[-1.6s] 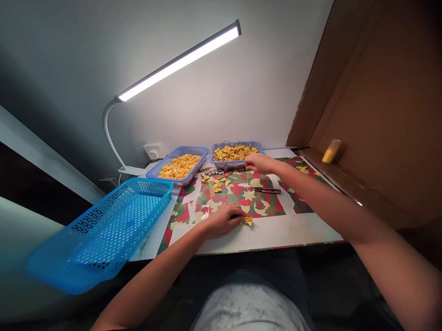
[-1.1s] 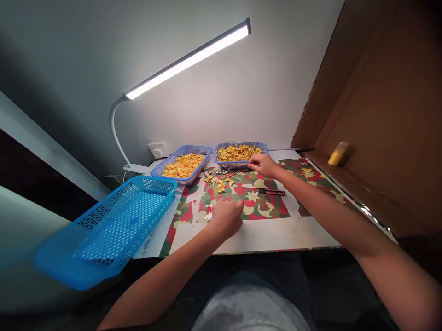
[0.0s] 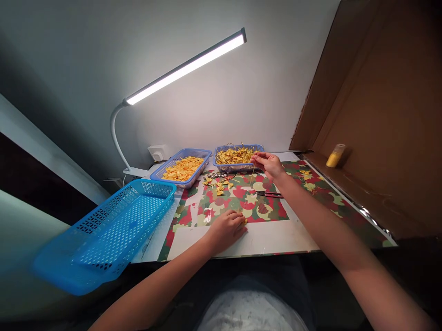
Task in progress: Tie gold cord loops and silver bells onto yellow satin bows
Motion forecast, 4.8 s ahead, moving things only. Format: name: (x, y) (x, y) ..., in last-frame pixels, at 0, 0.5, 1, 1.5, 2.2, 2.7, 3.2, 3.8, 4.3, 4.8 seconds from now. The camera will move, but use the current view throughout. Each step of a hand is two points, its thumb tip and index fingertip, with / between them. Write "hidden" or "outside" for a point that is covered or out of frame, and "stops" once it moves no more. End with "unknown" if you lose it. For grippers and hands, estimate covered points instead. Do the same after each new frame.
yellow satin bow: (245, 222) (242, 219) (250, 212) (245, 205) stops
gold cord loop: hidden hidden hidden hidden (239, 163) (234, 173) (248, 185) (243, 187) (239, 185) (238, 187)
left hand: (247, 228)/(248, 225) (243, 219)/(246, 221) (246, 212)/(249, 212) (227, 190)/(228, 189) (213, 173)/(211, 169) (229, 174)/(229, 174) (233, 201)/(233, 202) (234, 189)/(233, 197) (233, 186)/(238, 189) (236, 186)/(238, 183)
right hand: (252, 154)/(256, 154) (253, 152)/(251, 153) (241, 156)/(243, 156) (240, 153)/(242, 153) (238, 165)/(238, 163) (239, 176)/(237, 177) (256, 181)/(255, 185) (252, 186)/(250, 189) (248, 187)/(248, 189) (240, 190)/(242, 189)

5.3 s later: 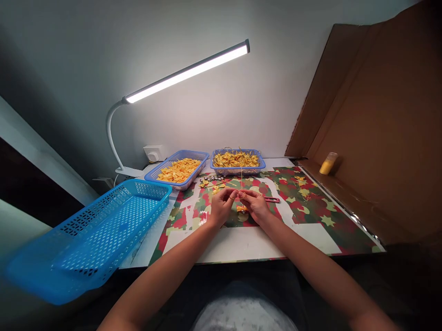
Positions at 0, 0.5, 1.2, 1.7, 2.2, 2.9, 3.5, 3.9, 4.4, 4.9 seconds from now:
left hand: (237, 192)/(237, 194) (238, 192)/(238, 196) (240, 192)/(240, 197) (238, 194)/(236, 199) (239, 195)/(238, 200) (240, 197)/(237, 203) (242, 201)/(242, 203) stops
right hand: (240, 194)/(241, 192) (240, 193)/(241, 191) (241, 191)/(239, 190) (242, 195)/(242, 199) (244, 195)/(245, 203) (244, 200)/(245, 205) (244, 199)/(248, 207) (244, 198)/(246, 206) stops

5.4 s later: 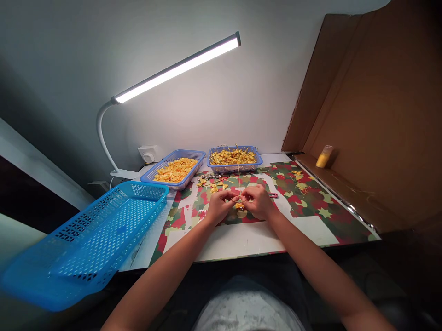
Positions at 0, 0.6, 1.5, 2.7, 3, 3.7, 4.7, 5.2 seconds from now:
yellow satin bow: (240, 206) (241, 206) (241, 200) (236, 194) (235, 195) (236, 193) (244, 199) (232, 189)
left hand: (239, 197)/(238, 199) (239, 202)/(239, 199) (242, 201)/(238, 204) (237, 196)/(230, 202) (239, 200)/(232, 205) (235, 194)/(231, 201) (244, 199)/(238, 204) (234, 186)/(228, 191)
right hand: (241, 198)/(243, 201) (244, 198)/(246, 202) (244, 200)/(249, 205) (240, 197)/(235, 197) (238, 196)/(237, 201) (260, 177)/(260, 183) (276, 160)/(275, 171) (279, 209)/(277, 216)

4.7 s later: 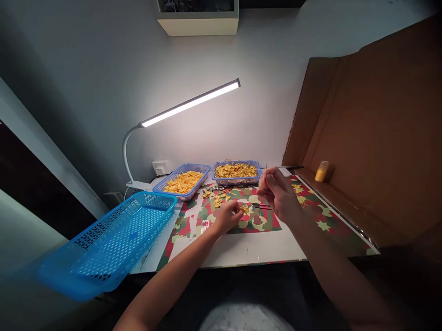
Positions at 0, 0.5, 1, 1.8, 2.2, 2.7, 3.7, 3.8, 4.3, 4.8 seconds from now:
yellow satin bow: (245, 210) (234, 199) (255, 235) (242, 214) (245, 214) (244, 214) (244, 216) (244, 216) (244, 220) (246, 222)
gold cord loop: hidden hidden (244, 228) (232, 213) (236, 212) (234, 214) (232, 216) (232, 216) (234, 220) (238, 221)
small silver bell: hidden hidden (252, 241) (242, 220) (245, 221) (243, 221) (244, 223) (244, 223) (244, 225) (246, 227)
left hand: (245, 210)/(239, 214) (236, 197)/(231, 202) (254, 233)/(245, 233) (242, 213)/(237, 217) (245, 213)/(240, 218) (244, 214)/(241, 218) (243, 217)/(241, 221) (243, 218)/(241, 221) (243, 221)/(241, 224) (246, 223)/(243, 228)
right hand: (267, 175)/(267, 183) (273, 217)/(273, 224) (251, 203)/(256, 208) (256, 226)/(250, 224) (257, 225)/(251, 225) (257, 224)/(251, 225) (255, 221)/(250, 225) (255, 221)/(250, 224) (252, 224)/(248, 227) (251, 224)/(249, 229)

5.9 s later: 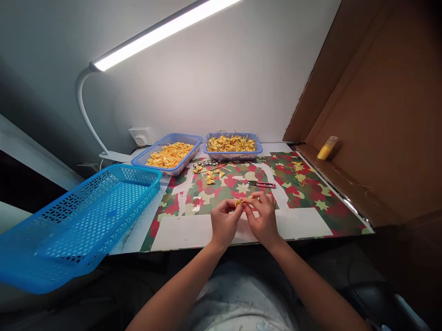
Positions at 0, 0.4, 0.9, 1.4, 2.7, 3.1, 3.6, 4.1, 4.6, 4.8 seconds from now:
yellow satin bow: (242, 200) (247, 181) (242, 179) (241, 181) (248, 185) stops
left hand: (244, 204)/(242, 207) (247, 182)/(243, 189) (243, 177)/(237, 183) (238, 176)/(238, 179) (250, 191)/(243, 188) (248, 191)/(246, 189) stops
right hand: (247, 203)/(241, 202) (252, 185)/(247, 188) (289, 170)/(282, 175) (294, 161)/(288, 169) (265, 183)/(262, 182) (293, 173)/(291, 175) (256, 192)/(253, 197) stops

